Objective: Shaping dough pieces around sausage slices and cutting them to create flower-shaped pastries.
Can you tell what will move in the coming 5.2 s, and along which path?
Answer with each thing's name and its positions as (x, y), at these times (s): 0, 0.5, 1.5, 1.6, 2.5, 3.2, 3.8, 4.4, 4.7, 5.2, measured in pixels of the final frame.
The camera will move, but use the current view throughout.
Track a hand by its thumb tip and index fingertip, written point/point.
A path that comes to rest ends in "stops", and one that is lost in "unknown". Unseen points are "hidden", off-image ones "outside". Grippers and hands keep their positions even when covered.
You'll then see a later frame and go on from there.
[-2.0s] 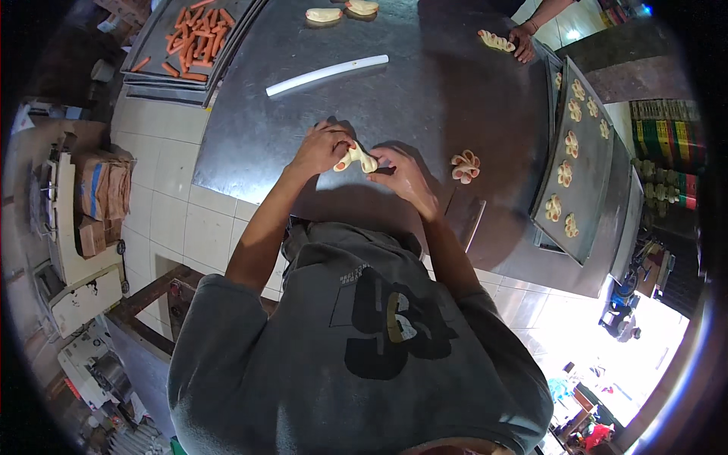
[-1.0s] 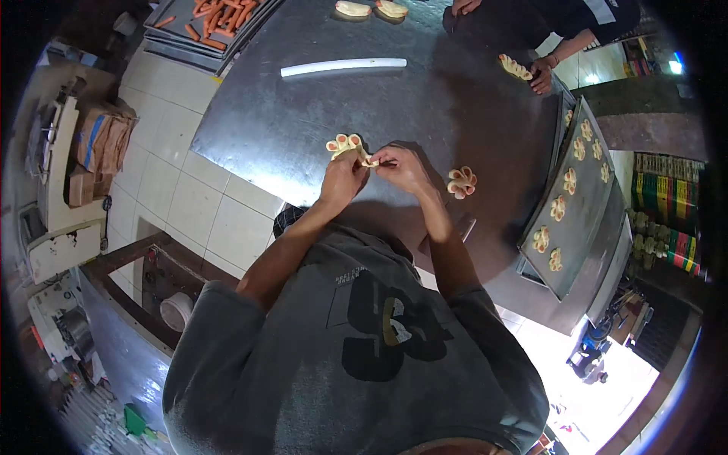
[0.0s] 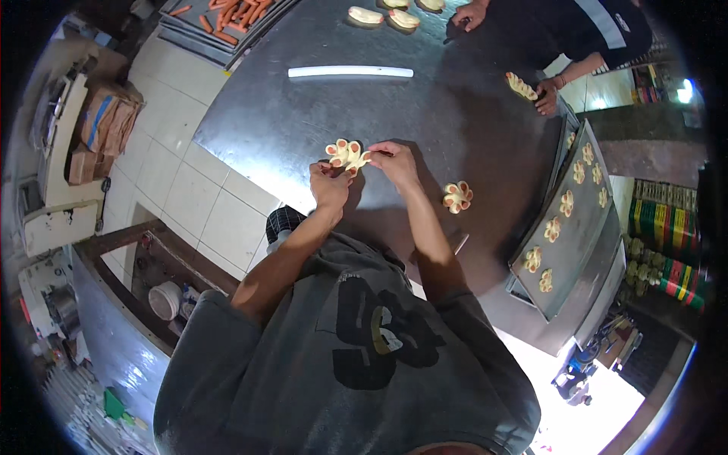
left hand: (351, 170)/(332, 164) (345, 165)/(328, 158) (344, 166)/(330, 161) (333, 163)/(319, 153) (338, 156)/(340, 141) (346, 166)/(330, 156) (350, 166)/(336, 156) (346, 167)/(341, 144) (345, 168)/(355, 145) (315, 150)/(319, 137)
right hand: (366, 155)/(367, 149) (366, 151)/(370, 146) (358, 166)/(369, 153) (354, 172)/(368, 154) (357, 170)/(373, 151) (359, 164)/(369, 145) (360, 166)/(371, 155) (364, 169)/(373, 152) (361, 167)/(364, 148) (372, 169)/(386, 147)

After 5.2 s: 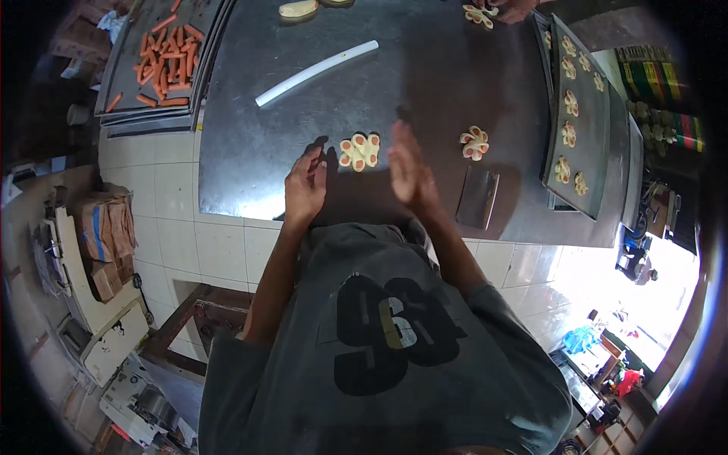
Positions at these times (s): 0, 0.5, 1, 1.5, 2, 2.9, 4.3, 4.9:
left hand: (322, 163)/(319, 148) (334, 157)/(317, 131) (346, 161)/(337, 139) (354, 167)/(349, 136) (371, 162)/(367, 134) (356, 164)/(347, 136) (345, 180)/(332, 144) (349, 169)/(343, 144)
right hand: (387, 158)/(390, 131) (404, 150)/(419, 131) (384, 159)/(384, 147) (379, 145)/(376, 129) (376, 143)/(376, 140) (375, 148)/(376, 142) (369, 172)/(372, 132) (353, 163)/(349, 141)

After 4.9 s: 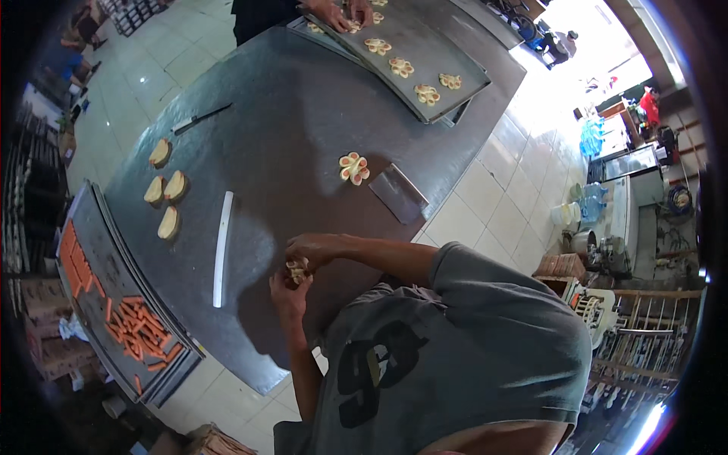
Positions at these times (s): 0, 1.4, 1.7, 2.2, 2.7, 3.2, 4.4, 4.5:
flower-shaped sausage pastry: (297, 271) (459, 51) (433, 44) (428, 47) (429, 47) (430, 46) (426, 56) (427, 56)
left hand: (309, 278)/(288, 268) (447, 80)/(431, 65) (425, 72)/(414, 59) (428, 75)/(416, 65) (424, 73)/(416, 64) (426, 72)/(416, 61) (436, 124)/(423, 117) (438, 126)/(425, 119)
right hand: (306, 272)/(288, 263) (453, 81)/(440, 64) (432, 70)/(420, 55) (431, 64)/(428, 63) (429, 66)/(423, 62) (428, 63)/(423, 62) (415, 62)/(410, 59) (413, 63)/(410, 61)

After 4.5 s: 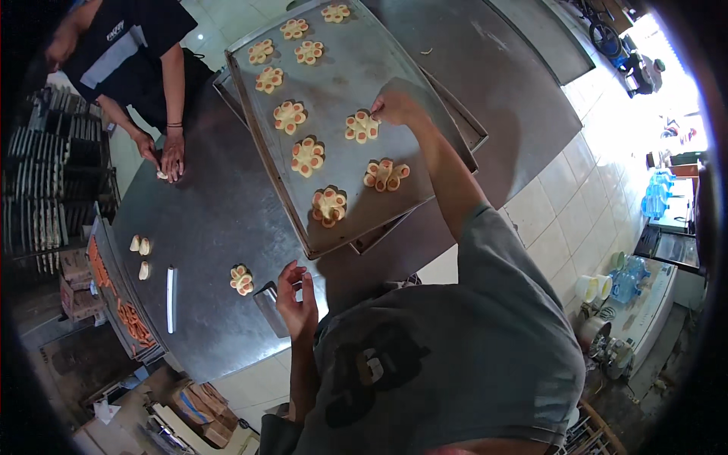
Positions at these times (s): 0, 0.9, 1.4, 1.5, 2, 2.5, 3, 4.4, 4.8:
left hand: (306, 276)/(296, 262) (289, 296)/(292, 296) outside outside outside outside outside (253, 274)/(242, 260) (254, 287)/(250, 275)
right hand: (372, 117)/(372, 112) (437, 192)/(442, 185) (427, 267)/(431, 258) (444, 276)/(450, 267) (429, 317)/(436, 310) (370, 368)/(377, 363) (358, 389)/(364, 385) (261, 274)/(265, 255) (252, 281)/(256, 280)

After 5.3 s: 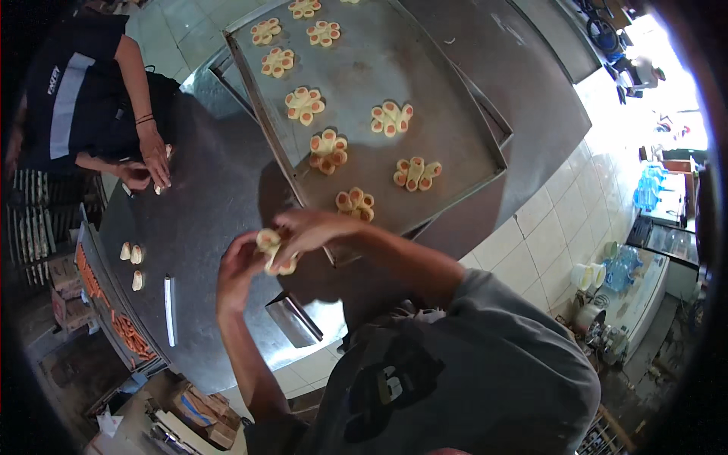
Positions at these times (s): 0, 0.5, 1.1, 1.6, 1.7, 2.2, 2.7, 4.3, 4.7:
flower-shaped sausage pastry: (276, 251) (360, 69) stops
metal dough scraper: (295, 320) (295, 320) (295, 320) (295, 320) (295, 320) (295, 320) (295, 320) (299, 318) (333, 364)
dough-wrapped sausage roll: (138, 281) (138, 281) (138, 281) (138, 281) (138, 281) (138, 281) (138, 281) (138, 281) (148, 252)
left hand: (266, 258)/(259, 235) (355, 71)/(352, 66) (355, 58)/(352, 48) (358, 64)/(351, 64) (358, 64)/(353, 63) (347, 90)/(342, 76) (361, 209)/(354, 224) (179, 337)/(180, 336) (158, 261)/(153, 255)
right hand: (276, 269)/(279, 246) (368, 64)/(358, 62) (369, 72)/(371, 70) (373, 72)/(377, 72) (373, 70)/(377, 69) (378, 68)/(380, 64) (396, 137)/(402, 135) (300, 322)/(309, 298) (327, 366)/(341, 362)

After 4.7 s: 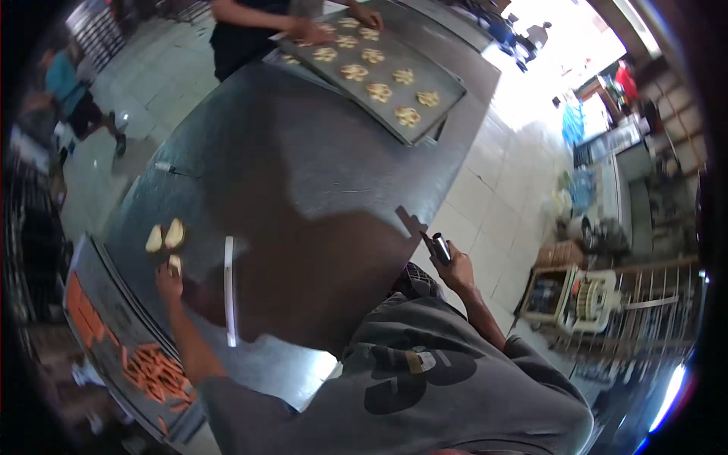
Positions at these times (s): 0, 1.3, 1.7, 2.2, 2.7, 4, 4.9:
metal dough scraper: (436, 248) (356, 209) (356, 209) (356, 209) (356, 209) (391, 288) (353, 310)
dough-wrapped sausage roll: (174, 266) (374, 299) (370, 297) (345, 296) (337, 294) stops
left hand: (187, 275)/(178, 271) (364, 302)/(354, 296) (366, 301)/(354, 298) (336, 299)/(331, 295) (340, 305)/(328, 297) (330, 289)/(313, 280) (340, 309)/(331, 303)
right hand: (430, 258)/(440, 248) (366, 279)/(342, 259) (381, 293)/(365, 293) (343, 288)/(338, 283) (353, 285)/(341, 277) (387, 288)/(395, 276) (355, 309)/(361, 298)

